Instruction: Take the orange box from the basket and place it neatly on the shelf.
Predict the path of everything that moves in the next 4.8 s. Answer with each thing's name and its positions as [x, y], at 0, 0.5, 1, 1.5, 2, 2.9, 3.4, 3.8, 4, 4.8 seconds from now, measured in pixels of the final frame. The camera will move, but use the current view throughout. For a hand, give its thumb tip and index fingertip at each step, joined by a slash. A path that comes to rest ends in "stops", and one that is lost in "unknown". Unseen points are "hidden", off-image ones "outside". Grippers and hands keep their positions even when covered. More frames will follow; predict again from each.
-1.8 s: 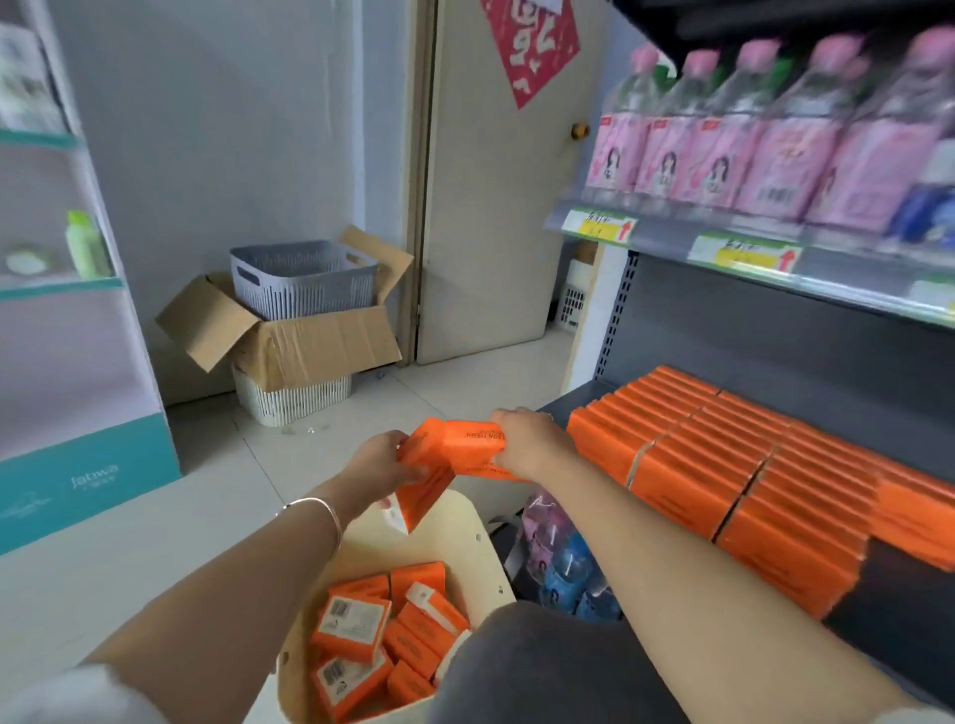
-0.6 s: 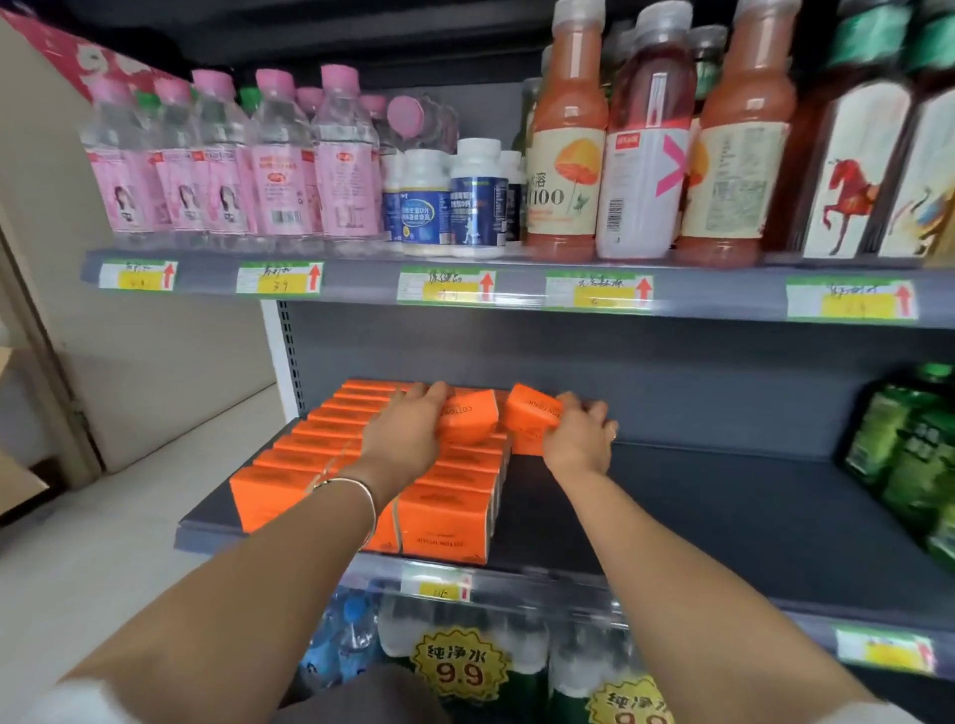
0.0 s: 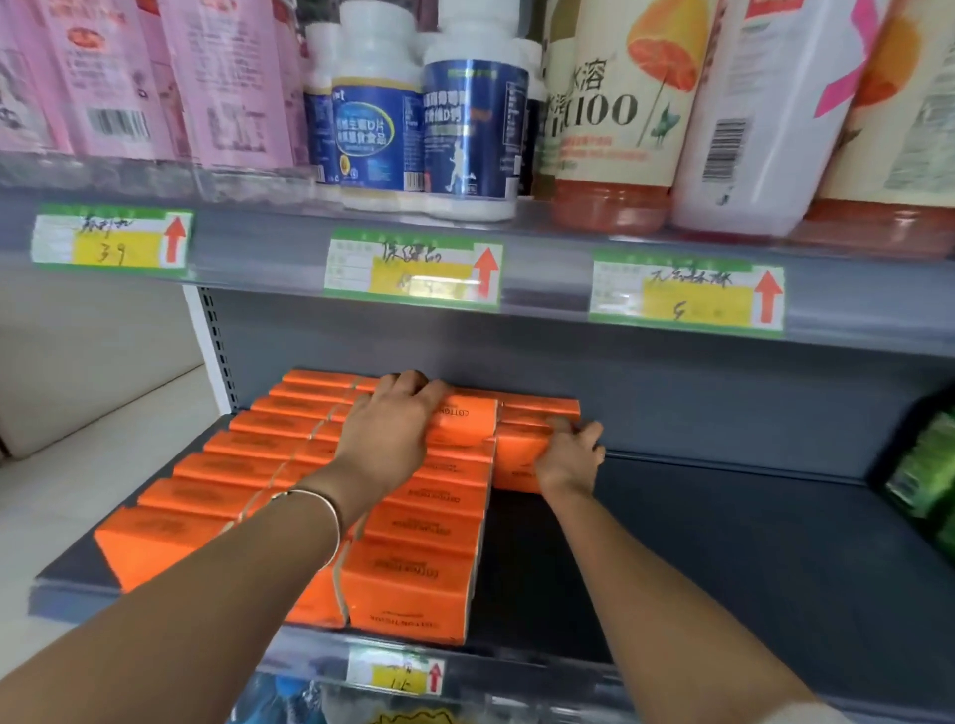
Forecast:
orange tissue pack: [455, 421] [454, 422] [511, 423] [528, 473] [547, 465] stops
left hand: [407, 420]/[448, 373] [410, 423]/[442, 380] [457, 460]/[477, 395] [464, 526]/[462, 466] [425, 523]/[428, 485] outside outside outside outside outside
right hand: [557, 451]/[554, 424] [517, 429]/[525, 381] [534, 449]/[550, 408] [559, 481]/[561, 443] [501, 491]/[494, 449] outside outside outside outside outside

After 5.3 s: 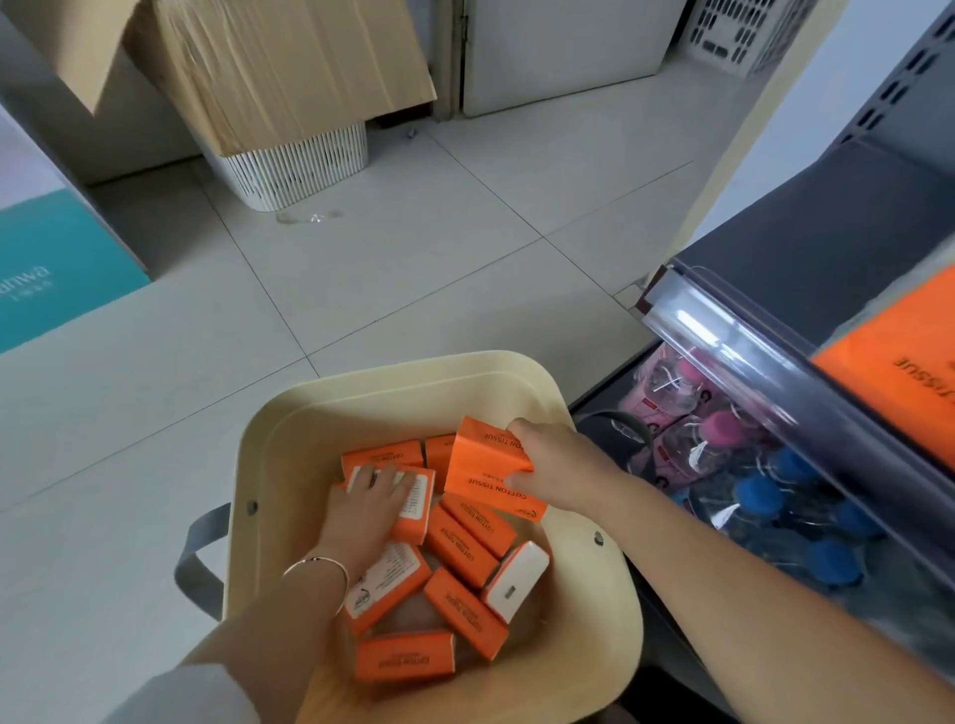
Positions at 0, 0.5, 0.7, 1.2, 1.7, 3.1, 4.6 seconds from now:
orange tissue pack: [495, 470] [512, 453] [540, 445] outside hidden hidden hidden
orange tissue pack: [400, 502] [408, 440] [433, 417] outside hidden hidden hidden
left hand: [381, 520]/[409, 463] [397, 457]/[396, 416] [420, 454]/[412, 397] [914, 540]/[909, 278] unknown
right hand: [504, 474]/[511, 444] [529, 470]/[537, 426] [571, 476]/[579, 414] unknown

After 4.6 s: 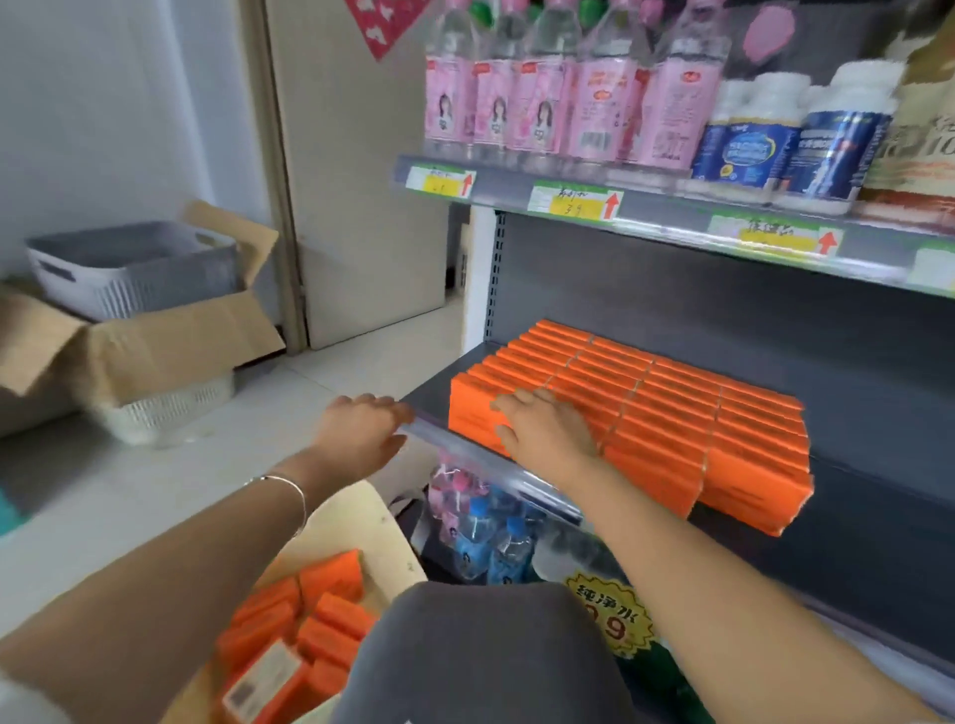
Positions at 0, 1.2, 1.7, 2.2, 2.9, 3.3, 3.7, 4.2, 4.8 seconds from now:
orange tissue pack: [346, 616] [332, 606] [338, 596] [317, 488] [486, 352] [716, 400] [754, 491] [732, 491] hidden
orange tissue pack: [328, 643] [328, 643] [338, 643] [299, 523] [442, 407] [643, 420] [699, 421] [703, 427] [777, 495]
left hand: [407, 428]/[414, 408] [304, 640]/[319, 616] [314, 627]/[326, 622] [278, 527]/[287, 505] [414, 412]/[415, 375] [605, 424]/[602, 378] [662, 427]/[663, 382] [664, 432]/[675, 388] [681, 471]/[693, 419]
right hand: [501, 420]/[494, 401] [346, 608]/[349, 607] [350, 601]/[350, 591] [334, 499]/[337, 476] [508, 376]/[511, 336] [727, 426]/[747, 379] [776, 504]/[774, 457] [760, 489]/[754, 445] [772, 499]/[794, 465]

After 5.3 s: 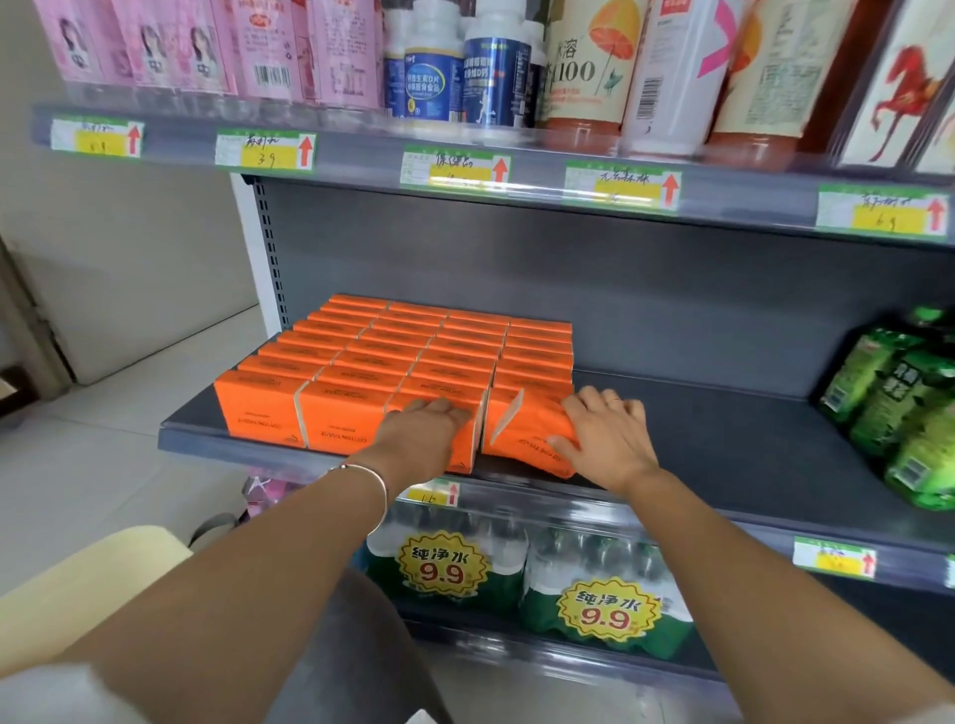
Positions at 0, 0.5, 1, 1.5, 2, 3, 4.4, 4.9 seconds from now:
orange tissue pack: [530, 430] [512, 439] [521, 443] stops
orange tissue pack: [144, 655] [144, 655] [144, 655] [144, 655] [131, 664] [137, 620] [517, 343] [609, 351]
orange tissue pack: [53, 709] [53, 709] [53, 709] [53, 709] [56, 701] [45, 646] [444, 352] [541, 326]
left hand: [440, 440]/[471, 401] [444, 449]/[467, 404] [145, 461]/[163, 430] outside [34, 698]/[38, 688] outside/[19, 624] [400, 366]/[420, 325] [509, 327]/[532, 296]
right hand: [547, 431]/[561, 403] [510, 419]/[516, 396] [281, 427]/[275, 405] [95, 558]/[92, 544] [134, 645]/[126, 635] [124, 598]/[116, 595] [546, 360]/[528, 312] [631, 370]/[628, 332]

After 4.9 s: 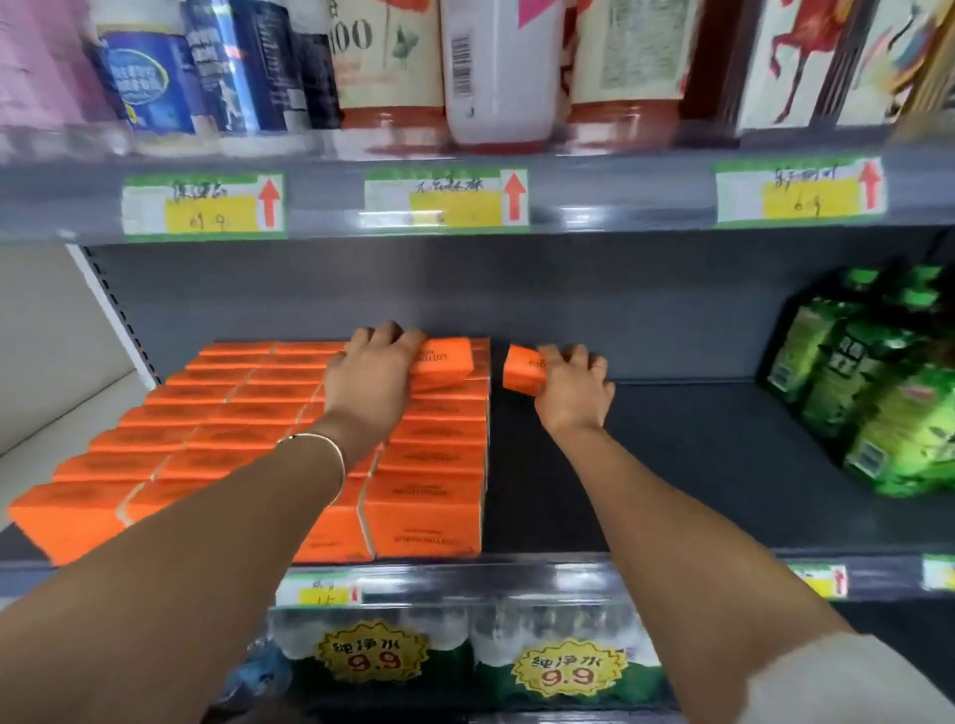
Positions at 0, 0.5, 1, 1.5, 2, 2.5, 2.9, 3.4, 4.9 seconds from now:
orange tissue pack: [528, 370] [509, 363] [527, 345] stops
orange tissue pack: [436, 361] [451, 333] [450, 337] [524, 332] [518, 376] [527, 369] stops
left hand: [392, 372]/[417, 328] [423, 340]/[438, 303] [421, 342]/[435, 309] [454, 372]/[454, 317] [472, 415]/[473, 380] [417, 405]/[431, 375] [44, 520]/[55, 485] outside outside
right hand: [554, 391]/[545, 346] [536, 356]/[517, 328] [491, 306]/[495, 297] [543, 351]/[560, 328] [553, 375]/[548, 345] [466, 378]/[462, 346] [169, 480]/[146, 444] outside outside

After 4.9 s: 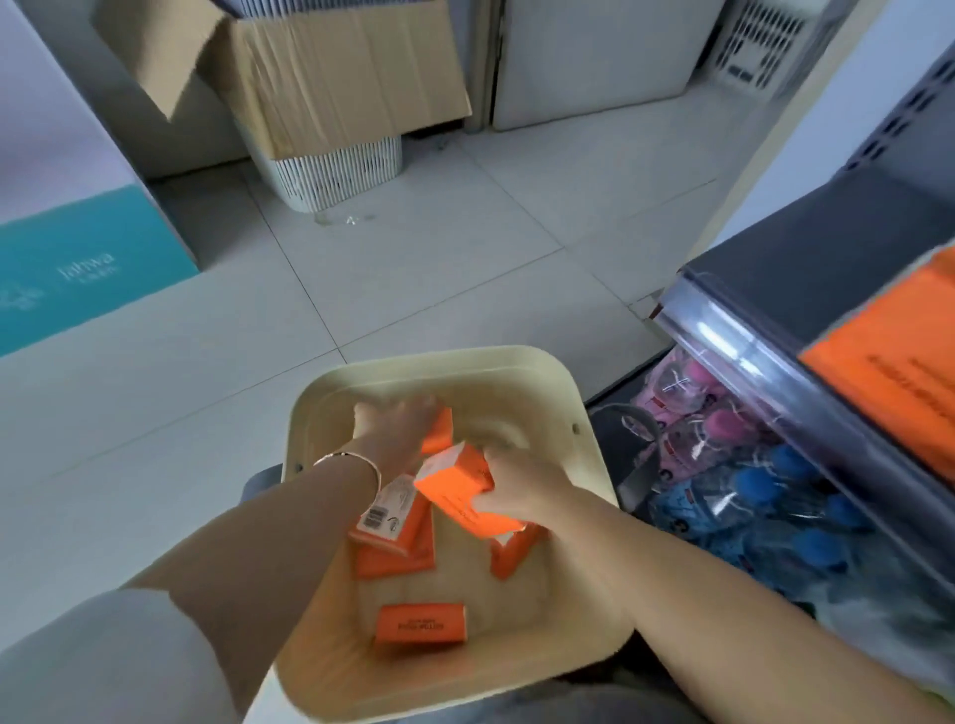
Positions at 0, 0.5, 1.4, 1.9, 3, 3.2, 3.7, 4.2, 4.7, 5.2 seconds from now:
orange tissue pack: [466, 490] [689, 593] hidden hidden hidden hidden hidden hidden hidden hidden
orange tissue pack: [425, 430] [505, 361] hidden hidden outside hidden outside outside outside outside
left hand: [407, 433]/[426, 406] [464, 360]/[534, 307] unknown
right hand: [481, 496]/[488, 475] [658, 460]/[642, 395] unknown

